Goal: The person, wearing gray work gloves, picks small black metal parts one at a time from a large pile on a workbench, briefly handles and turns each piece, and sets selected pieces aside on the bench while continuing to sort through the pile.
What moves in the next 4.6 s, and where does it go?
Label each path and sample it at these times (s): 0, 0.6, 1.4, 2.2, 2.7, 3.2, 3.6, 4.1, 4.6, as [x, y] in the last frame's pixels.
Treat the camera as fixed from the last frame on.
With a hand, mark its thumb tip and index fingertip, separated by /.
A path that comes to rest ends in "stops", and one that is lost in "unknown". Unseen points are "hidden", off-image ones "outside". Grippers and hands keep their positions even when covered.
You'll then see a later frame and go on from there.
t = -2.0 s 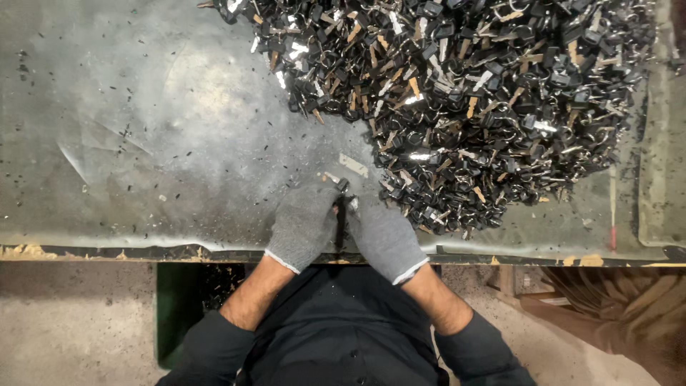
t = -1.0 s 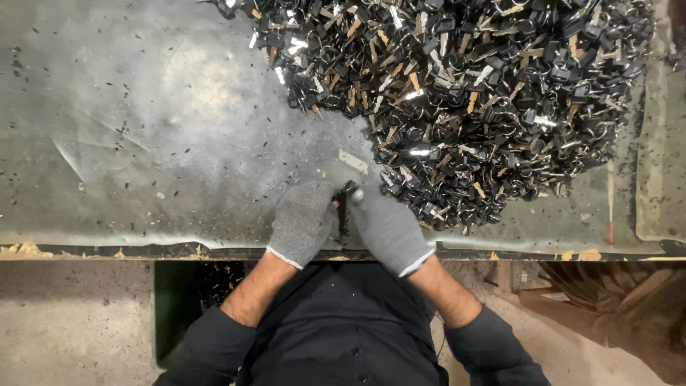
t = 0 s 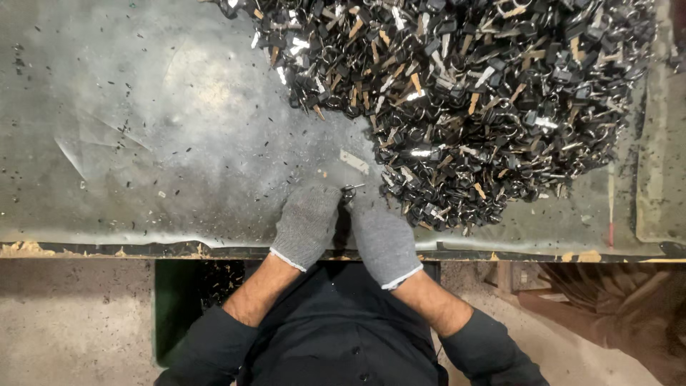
black-headed keys on a ring: hidden hidden hidden hidden [356, 199] [351, 212] [355, 192] [359, 188] [357, 180]
small metal trimming blade: [350, 203] [355, 199] [352, 212] [361, 211] [359, 219] [360, 210] [360, 203] [363, 202] [358, 194]
left hand: [334, 208]/[336, 196] [330, 206]/[330, 177] [331, 217]/[335, 199] [314, 194]/[331, 194] [348, 190]/[357, 183] [353, 218]/[361, 198] [338, 207]/[342, 196] [338, 208]/[344, 192] [338, 203]/[349, 182]
right hand: [361, 211]/[364, 198] [361, 215]/[368, 214] [361, 218]/[361, 200] [362, 224]/[372, 197] [361, 234]/[374, 191] [360, 236]/[371, 246] [355, 219]/[369, 207] [364, 213]/[375, 201] [361, 208]/[373, 179]

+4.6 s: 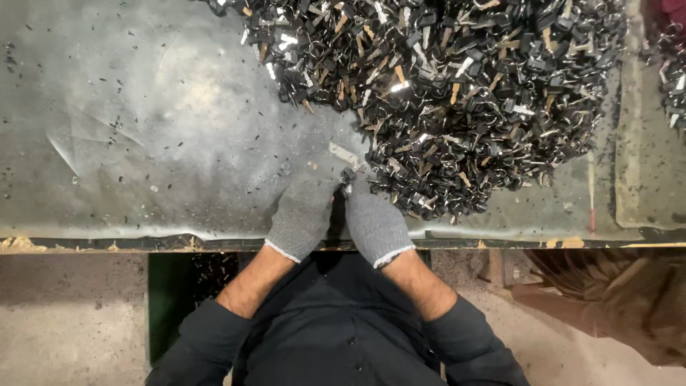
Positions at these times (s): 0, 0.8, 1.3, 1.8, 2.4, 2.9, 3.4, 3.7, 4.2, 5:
black-headed keys on a ring: [347, 176] [340, 177] [342, 189] hidden hidden hidden hidden hidden hidden hidden
black-headed keys on a ring: hidden hidden hidden hidden [365, 198] [345, 212] [349, 203] [343, 188] [334, 184] [345, 187]
small metal trimming blade: [348, 190] [347, 199] [348, 199] hidden hidden [346, 229] [355, 214] [350, 208] [344, 200] [345, 200]
left hand: [329, 198]/[339, 178] [325, 201]/[328, 184] [327, 207]/[319, 201] [348, 197]/[351, 184] [358, 195]/[369, 180] [327, 204]/[323, 182] [332, 209]/[338, 198] [329, 207]/[326, 191] [327, 206]/[326, 196] [328, 206]/[331, 195]
right hand: [352, 203]/[363, 175] [348, 206]/[361, 197] [343, 213]/[355, 202] [352, 233]/[357, 221] [347, 241]/[345, 226] [348, 243]/[359, 231] [368, 233]/[362, 213] [347, 218]/[356, 211] [339, 214]/[345, 197] [354, 211]/[362, 205]

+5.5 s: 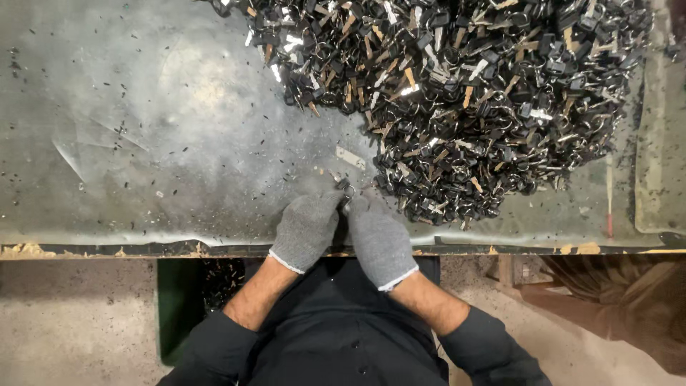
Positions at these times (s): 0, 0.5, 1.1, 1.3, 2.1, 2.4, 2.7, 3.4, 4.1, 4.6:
black-headed keys on a ring: [342, 186] [347, 197] [348, 200] [314, 214] hidden hidden hidden hidden hidden hidden
small metal trimming blade: [347, 205] [357, 210] [353, 206] [357, 210] [360, 209] [360, 207] [353, 203] [363, 207] [360, 200] [371, 198]
left hand: [333, 207]/[343, 191] [335, 211]/[331, 205] [338, 216]/[333, 212] [308, 232]/[294, 225] [342, 208]/[337, 193] [340, 208]/[334, 198] [338, 206]/[339, 199] [341, 209]/[337, 195] [342, 215]/[334, 193] [355, 191]/[356, 180]
right hand: [355, 218]/[361, 210] [357, 218]/[362, 211] [360, 211]/[371, 205] [359, 226]/[361, 217] [356, 217]/[375, 182] [360, 217]/[367, 175] [362, 212]/[367, 195] [365, 221]/[377, 219] [359, 216]/[372, 192] [369, 212]/[381, 203]

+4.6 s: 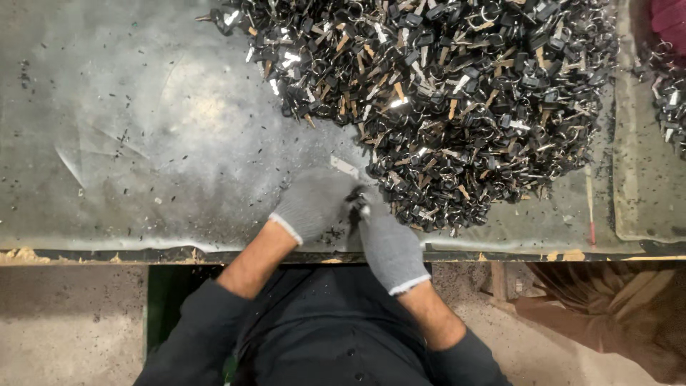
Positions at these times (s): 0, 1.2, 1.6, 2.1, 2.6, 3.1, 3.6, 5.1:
black-headed keys on a ring: [356, 194] [350, 191] [348, 191] [350, 197] [345, 202] [344, 194] [342, 193] [347, 210]
small metal trimming blade: [364, 209] [345, 203] [346, 203] [350, 209] [347, 208] [351, 205] [347, 209] [351, 217]
left hand: [348, 201]/[350, 190] [336, 208]/[343, 190] [333, 208]/[333, 197] [332, 214]/[334, 207] [331, 219]/[333, 208] [327, 211]/[331, 189] [322, 215]/[324, 186] [335, 223]/[332, 222]
right hand: [363, 222]/[373, 213] [358, 216]/[355, 200] [364, 208]/[367, 200] [354, 219]/[361, 207] [359, 215]/[367, 187] [353, 221]/[364, 210] [346, 218]/[354, 195] [353, 221]/[365, 220]

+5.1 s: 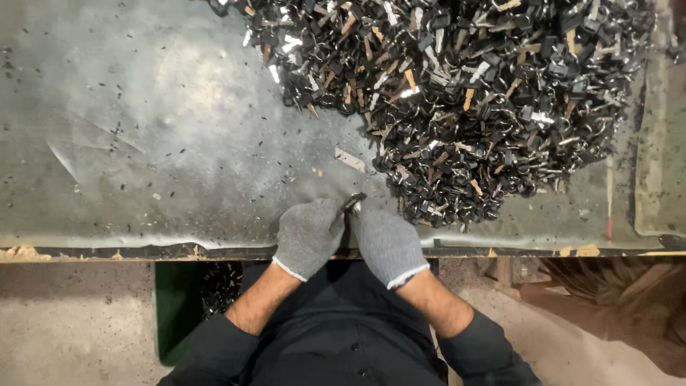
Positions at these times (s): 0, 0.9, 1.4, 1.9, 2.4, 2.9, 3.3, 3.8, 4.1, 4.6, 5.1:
black-headed keys on a ring: hidden hidden hidden hidden hidden hidden hidden [350, 167] [330, 184] [340, 194] [346, 190]
small metal trimming blade: [357, 207] [432, 236] [395, 229] [439, 249] [423, 244] [387, 242] [403, 226] [406, 211] [362, 208] [354, 203] [352, 199]
left hand: [340, 214]/[337, 213] [371, 247]/[344, 210] [295, 271]/[282, 265] [231, 247]/[175, 234] [339, 207]/[331, 205] [364, 183]/[361, 146] [379, 130]/[375, 92] [354, 171]/[346, 151] [339, 194]/[325, 167] [341, 203]/[333, 191] [336, 201]/[334, 191]
right hand: [359, 211]/[371, 210] [411, 231]/[406, 243] [384, 237]/[393, 223] [417, 254]/[417, 259] [406, 245]/[406, 246] [371, 243]/[376, 236] [386, 219]/[402, 205] [392, 218]/[402, 205] [360, 223]/[370, 200] [350, 216]/[361, 194] [369, 213]/[369, 197]

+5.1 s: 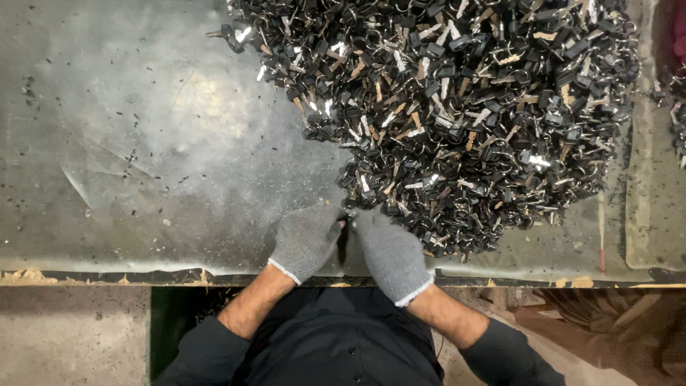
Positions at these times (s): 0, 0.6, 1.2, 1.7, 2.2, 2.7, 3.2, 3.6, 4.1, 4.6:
left hand: [338, 225]/[336, 216] [338, 225]/[339, 210] [339, 225]/[335, 220] [338, 220]/[337, 207] [334, 219]/[342, 203] [335, 228]/[343, 205] [336, 223]/[338, 216] [337, 222]/[347, 200] [335, 221]/[348, 198] [335, 215]/[345, 195]
right hand: [370, 237]/[370, 221] [368, 233]/[375, 226] [369, 233]/[374, 218] [360, 231]/[370, 218] [365, 231]/[372, 222] [358, 239]/[367, 222] [363, 230]/[372, 221] [365, 227]/[372, 216] [358, 227]/[369, 217] [358, 222]/[367, 217]

